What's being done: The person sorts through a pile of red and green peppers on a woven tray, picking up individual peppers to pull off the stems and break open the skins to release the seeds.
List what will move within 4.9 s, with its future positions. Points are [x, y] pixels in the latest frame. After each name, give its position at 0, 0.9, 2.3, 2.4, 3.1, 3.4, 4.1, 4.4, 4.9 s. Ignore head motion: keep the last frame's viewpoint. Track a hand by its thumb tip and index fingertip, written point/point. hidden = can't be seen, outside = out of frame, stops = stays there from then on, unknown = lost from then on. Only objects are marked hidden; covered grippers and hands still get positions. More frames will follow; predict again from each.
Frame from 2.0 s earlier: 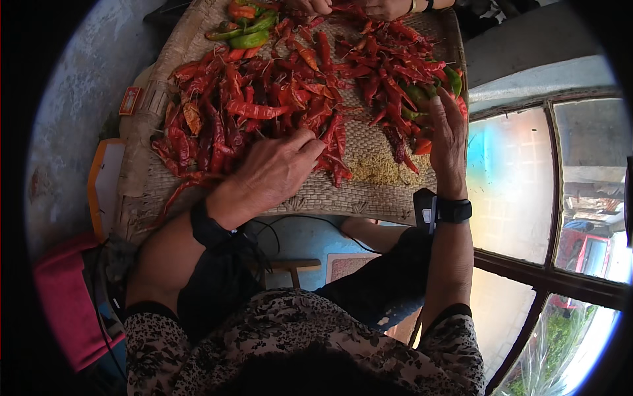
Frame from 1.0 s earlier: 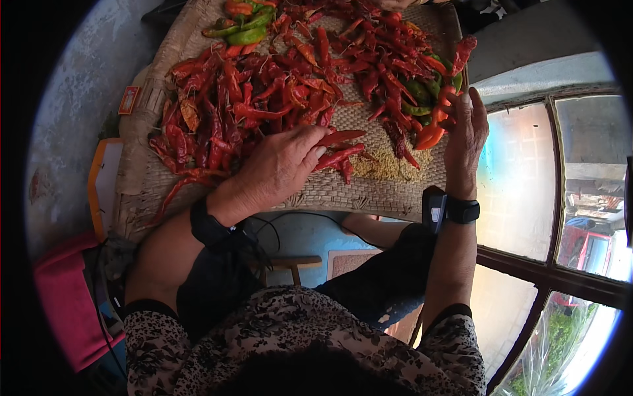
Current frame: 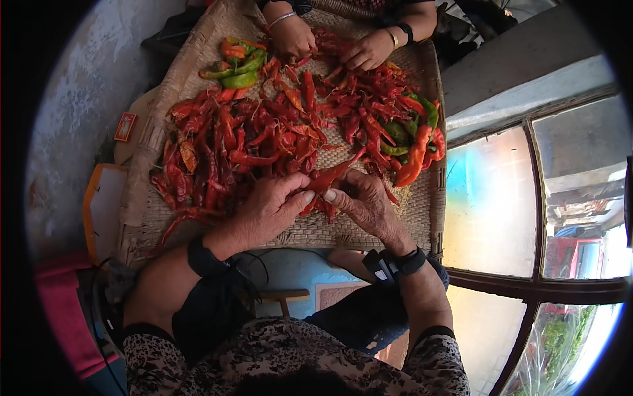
left hand: [311, 190]/[309, 188] [294, 204]/[301, 193] [286, 206]/[289, 203] [290, 204]/[290, 203] [288, 209]/[291, 206] [290, 204]/[292, 199] [292, 203]/[295, 194] [287, 201]/[289, 196] [292, 196]/[296, 188]
right hand: [328, 188]/[326, 175] [340, 184]/[338, 178] [322, 174]/[327, 157] [319, 178]/[323, 166] [321, 212]/[319, 201] [357, 208]/[356, 203] [311, 190]/[306, 158] [309, 191]/[298, 169] [352, 188]/[350, 184]

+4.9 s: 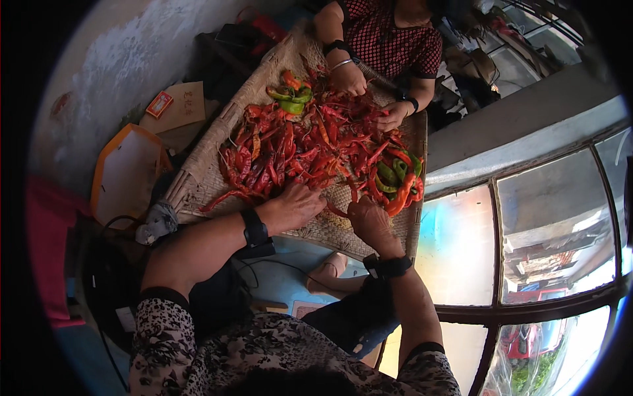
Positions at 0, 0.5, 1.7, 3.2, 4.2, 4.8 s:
thin red pepper: [338, 211] [349, 199] hidden hidden hidden hidden
left hand: [308, 208]/[313, 202] [303, 212]/[307, 207] [308, 209]/[313, 204] [318, 198]/[334, 177] [325, 167]/[324, 164] [328, 176]/[327, 168]
right hand: [354, 212]/[352, 209] [378, 178]/[371, 179] [329, 186]/[330, 178] [406, 167]/[414, 158] [375, 182]/[379, 171] [367, 176]/[362, 181]

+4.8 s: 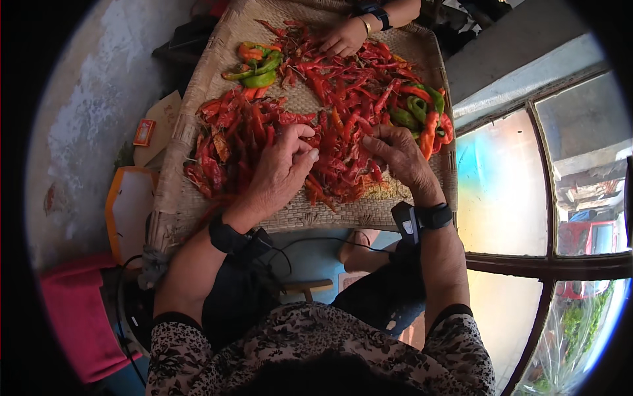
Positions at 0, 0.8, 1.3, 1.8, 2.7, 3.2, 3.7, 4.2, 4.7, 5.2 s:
left hand: [315, 150]/[313, 140] [305, 184]/[322, 167] [303, 186]/[312, 179] [313, 196]/[331, 180] [300, 165]/[306, 159] [292, 155]/[303, 141] [307, 178]/[314, 157] [300, 185]/[302, 173] stops
right hand: [368, 133]/[366, 140] [350, 160]/[351, 155] [374, 149]/[380, 139] [379, 148]/[376, 133] [336, 165]/[346, 155] [380, 132]/[381, 122] [316, 165]/[312, 144] [353, 148]/[347, 127] [355, 154]/[350, 147] [351, 129]/[356, 114]

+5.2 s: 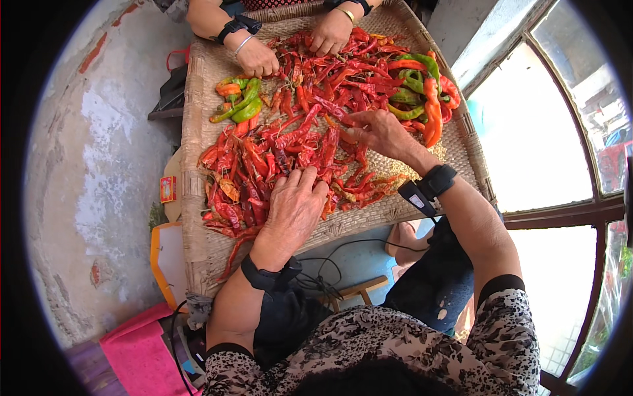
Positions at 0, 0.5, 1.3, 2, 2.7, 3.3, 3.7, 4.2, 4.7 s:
slender orange pepper: [342, 133] [350, 114] [375, 77] stops
long broad red pepper: [328, 148] [328, 148] [337, 153] [313, 151] [290, 149] stops
small red pepper: hidden hidden hidden hidden hidden [361, 132] [380, 60] hidden hidden
left hand: [318, 198]/[317, 187] [319, 198]/[319, 189] [324, 202]/[323, 199] stops
right hand: [355, 125]/[356, 107] [352, 132]/[358, 137] [347, 125]/[347, 122] [360, 140]/[357, 127] [374, 129]/[362, 115] [381, 126]/[382, 127] [384, 96]/[381, 95] [368, 150]/[364, 146] [384, 142]/[384, 141]

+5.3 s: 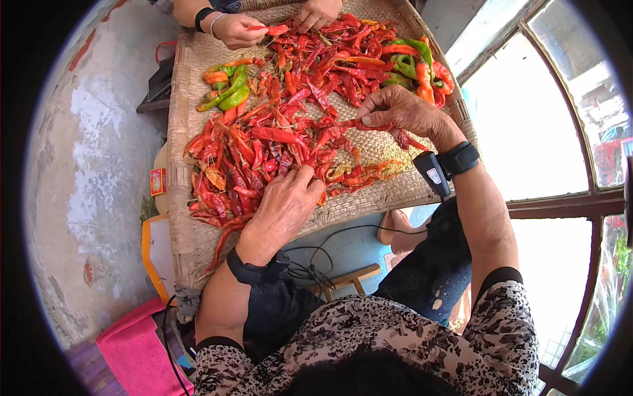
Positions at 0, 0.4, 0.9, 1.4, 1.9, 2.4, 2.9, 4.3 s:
tapered dried red pepper: [370, 126] [369, 152] hidden hidden hidden hidden hidden hidden
small orange-red pepper: hidden hidden hidden [370, 158] [355, 235] [355, 235] hidden hidden
right hand: [361, 124]/[359, 122] [354, 147]/[349, 143] [347, 138]/[351, 128] [364, 150]/[368, 143] [382, 117]/[381, 112] [377, 239]/[376, 239] [361, 245]/[353, 234] [378, 164]/[373, 156]

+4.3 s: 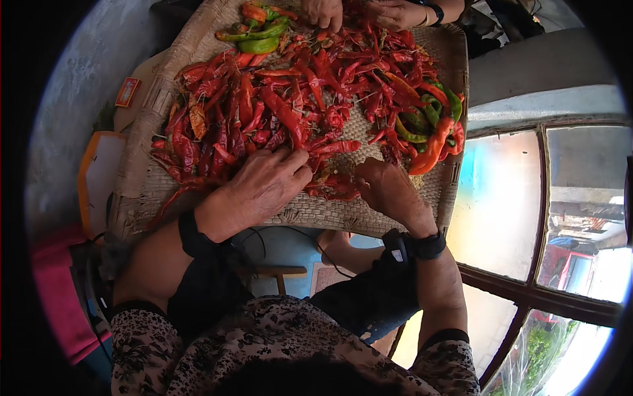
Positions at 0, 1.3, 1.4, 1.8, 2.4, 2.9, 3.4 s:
smooth long red pepper: [336, 148] [409, 105] hidden hidden hidden hidden hidden
short red pepper: hidden [329, 177] [329, 177] [337, 172] [391, 134] hidden hidden
left hand: [287, 177]/[290, 173] [289, 175]/[293, 170] [288, 175]/[291, 169] [288, 175]/[292, 170] [289, 173]/[291, 167] [316, 199]/[311, 91] [312, 197]/[304, 72]
right hand: [358, 181]/[357, 173] [413, 117]/[415, 102] [380, 138]/[383, 121] [355, 167]/[356, 158] [402, 134]/[396, 127] [365, 185]/[382, 99] [366, 205]/[390, 93]

